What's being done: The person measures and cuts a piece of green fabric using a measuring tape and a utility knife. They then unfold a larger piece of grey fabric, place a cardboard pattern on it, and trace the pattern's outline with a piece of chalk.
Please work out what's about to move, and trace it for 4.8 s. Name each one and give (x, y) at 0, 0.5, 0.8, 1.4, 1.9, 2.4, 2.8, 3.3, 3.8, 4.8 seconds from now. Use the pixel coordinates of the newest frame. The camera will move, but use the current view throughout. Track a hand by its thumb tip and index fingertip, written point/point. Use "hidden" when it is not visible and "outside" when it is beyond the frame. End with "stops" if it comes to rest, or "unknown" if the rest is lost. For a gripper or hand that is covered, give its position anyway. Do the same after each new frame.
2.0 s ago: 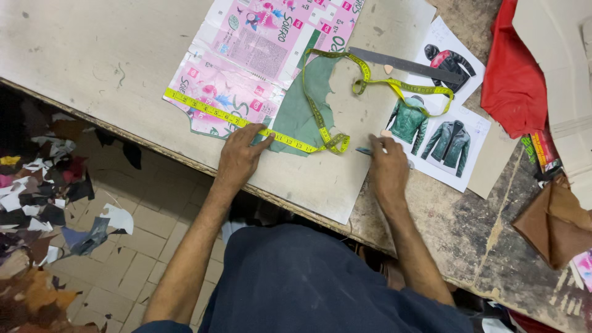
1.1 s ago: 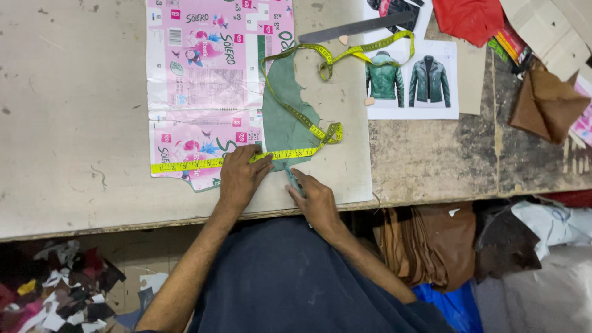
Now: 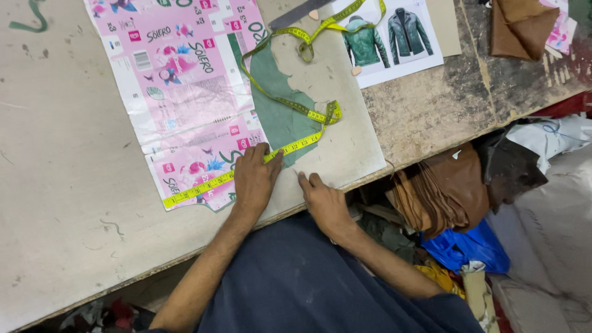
teal utility knife: (303, 185) (316, 143) (346, 48) (278, 127) (278, 127) (278, 127) (281, 135) (296, 163) (319, 176) (343, 132)
yellow measuring tape: (305, 111) (306, 108) (305, 51) (306, 35) stops
left hand: (280, 164)/(280, 151) (271, 158)/(270, 148) (242, 63)/(243, 55) (254, 115)/(268, 91) (252, 120)/(267, 99) (251, 121)/(269, 103) (251, 121)/(271, 103) (252, 120)/(272, 101) (251, 119)/(271, 98) (205, 169)/(175, 152)
right hand: (307, 188)/(301, 171) (319, 145)/(315, 134) (341, 45)/(340, 33) (268, 120)/(269, 101) (269, 121)/(266, 104) (270, 122)/(267, 105) (272, 131)/(269, 112) (289, 160)/(285, 139) (317, 174)/(304, 159) (215, 152)/(204, 94)

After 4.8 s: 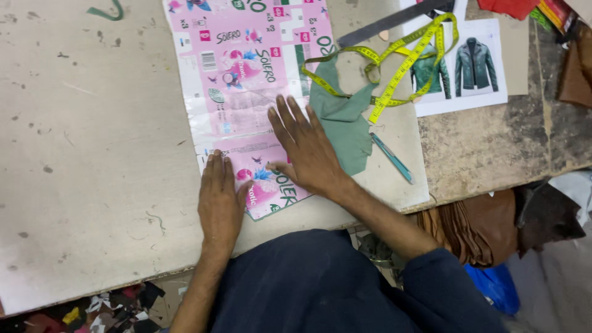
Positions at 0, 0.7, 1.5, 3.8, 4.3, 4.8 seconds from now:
pink printed cardboard pattern: (252, 79) (252, 79) (261, 87) (259, 3) outside outside
left hand: (252, 183)/(226, 160) (267, 193)/(226, 162) (230, 189)/(202, 175) (206, 8)/outside unknown
right hand: (268, 171)/(273, 112) (164, 139)/(142, 98) (302, 210)/(293, 180) outside unknown

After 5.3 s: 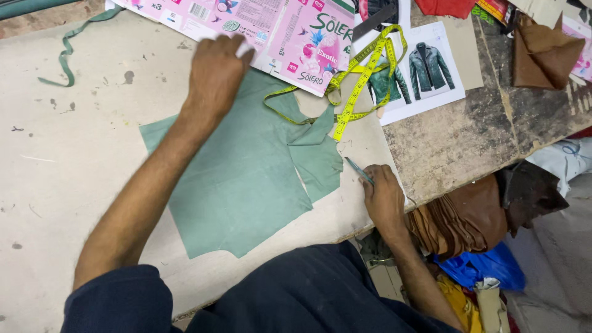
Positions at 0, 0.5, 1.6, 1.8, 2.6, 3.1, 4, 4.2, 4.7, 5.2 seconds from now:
teal utility knife: (364, 176) (299, 163) (327, 171) (332, 146) (203, 165) (204, 167) (230, 158) (259, 147) (324, 126) (303, 152)
pink printed cardboard pattern: (259, 23) (261, 62) stops
left hand: (241, 66)/(244, 56) (281, 136)/(293, 132) (238, 127)/(266, 106) (161, 157)/(167, 134) (171, 195)/(161, 174) (170, 192)/(161, 175) (171, 191)/(160, 175) (170, 190)/(160, 174) (170, 189)/(160, 171) (178, 194)/(161, 200)
right hand: (365, 181)/(369, 171) (295, 167)/(295, 147) (330, 186)/(325, 167) (326, 149)/(325, 134) (192, 175)/(179, 173) (193, 173)/(179, 173) (218, 168)/(207, 166) (249, 160)/(237, 155) (321, 133)/(311, 129) (302, 162)/(301, 146)

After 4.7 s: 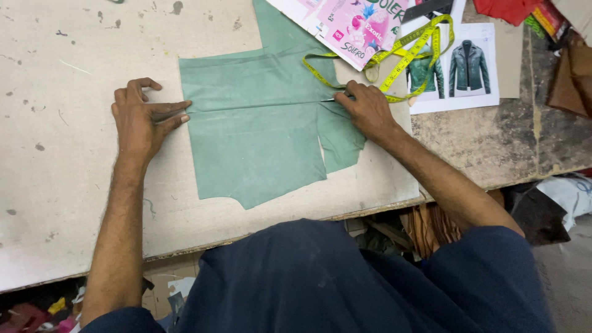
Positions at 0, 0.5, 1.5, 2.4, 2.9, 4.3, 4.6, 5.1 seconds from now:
teal utility knife: (352, 98) (325, 116) (320, 134) (395, 130) stops
yellow measuring tape: (402, 57) (402, 57) (402, 57) (402, 57) (402, 57) (402, 57) (411, 61) (416, 59)
large irregular green fabric: (266, 102) (266, 102) (266, 102) (266, 102) (266, 102) (266, 102) (266, 102) (304, 75)
green fabric panel with curved notch: hidden (253, 152) (255, 151) (218, 181) (203, 215) outside hidden hidden
left hand: (190, 122)/(185, 101) (196, 129)/(179, 131) (192, 122)/(187, 125) (141, 179)/(139, 171) (116, 245)/(118, 231) outside (174, 71)/(149, 52) (333, 98)/(334, 81)
right hand: (347, 103)/(338, 97) (323, 126)/(325, 109) (319, 142)/(320, 127) (297, 135)/(294, 87) (240, 178)/(204, 144) (244, 146)/(236, 124) (350, 69)/(351, 46) (434, 51)/(438, 40)

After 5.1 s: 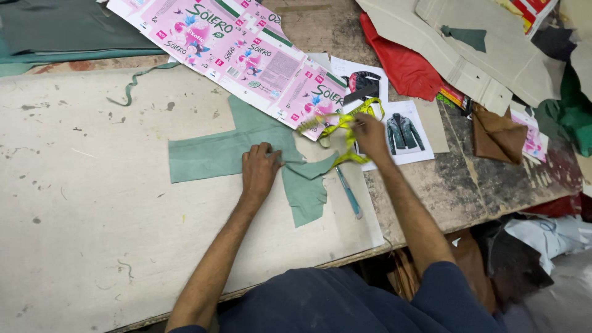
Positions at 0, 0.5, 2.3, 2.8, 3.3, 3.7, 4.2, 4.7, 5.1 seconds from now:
yellow measuring tape: (347, 131) (365, 128) stops
pink printed cardboard pattern: (240, 56) (240, 56) (240, 56) (240, 56) (240, 56) (240, 56) (240, 56) (246, 47) (243, 18)
large irregular green fabric: (250, 148) (212, 154) (228, 209) (230, 214) (191, 222) (266, 226) (336, 42) (354, 21) (354, 21)
left hand: (283, 164)/(281, 152) (57, 173)/(47, 168) unknown
right hand: (354, 124)/(355, 117) (320, 165)/(323, 153) (322, 226)/(316, 213) (324, 228)/(318, 214) (315, 220)/(308, 210) (301, 231)/(292, 207) (353, 25)/(362, 5) (296, 37)/(309, 25) outside

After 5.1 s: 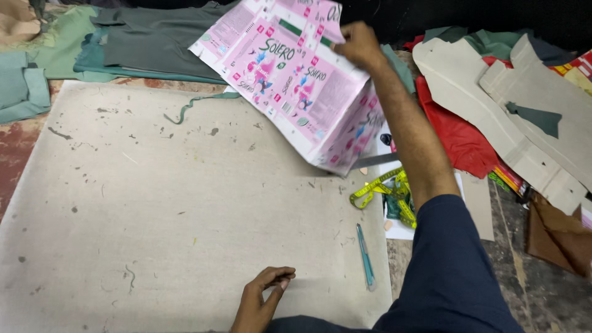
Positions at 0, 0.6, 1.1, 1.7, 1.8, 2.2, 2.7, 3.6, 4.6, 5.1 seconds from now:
yellow measuring tape: (388, 192) (388, 192) (388, 192) (388, 192) (388, 192) (406, 200) (539, 204) stops
pink printed cardboard pattern: (296, 79) outside outside outside outside stops
steel ruler: (376, 160) (376, 160) (376, 160) (376, 160) (376, 160) (376, 160) (380, 164) (355, 159) (418, 190) (426, 189)
peach tailor's chalk: (364, 170) (364, 170) (364, 170) (364, 170) (364, 170) (364, 170) (364, 170) (364, 170) (404, 179) (429, 169)
left hand: (285, 281)/(293, 270) outside outside outside outside (422, 288)/(423, 297) (361, 180)/(359, 161) (373, 184)/(369, 182) (405, 180)/(409, 172) (350, 192)/(341, 164)
right hand: (335, 47)/(337, 36) outside outside outside outside (453, 219)/(444, 207) (455, 218)/(450, 200) (394, 234)/(393, 218) (460, 245)/(465, 234) (459, 254)/(461, 240)

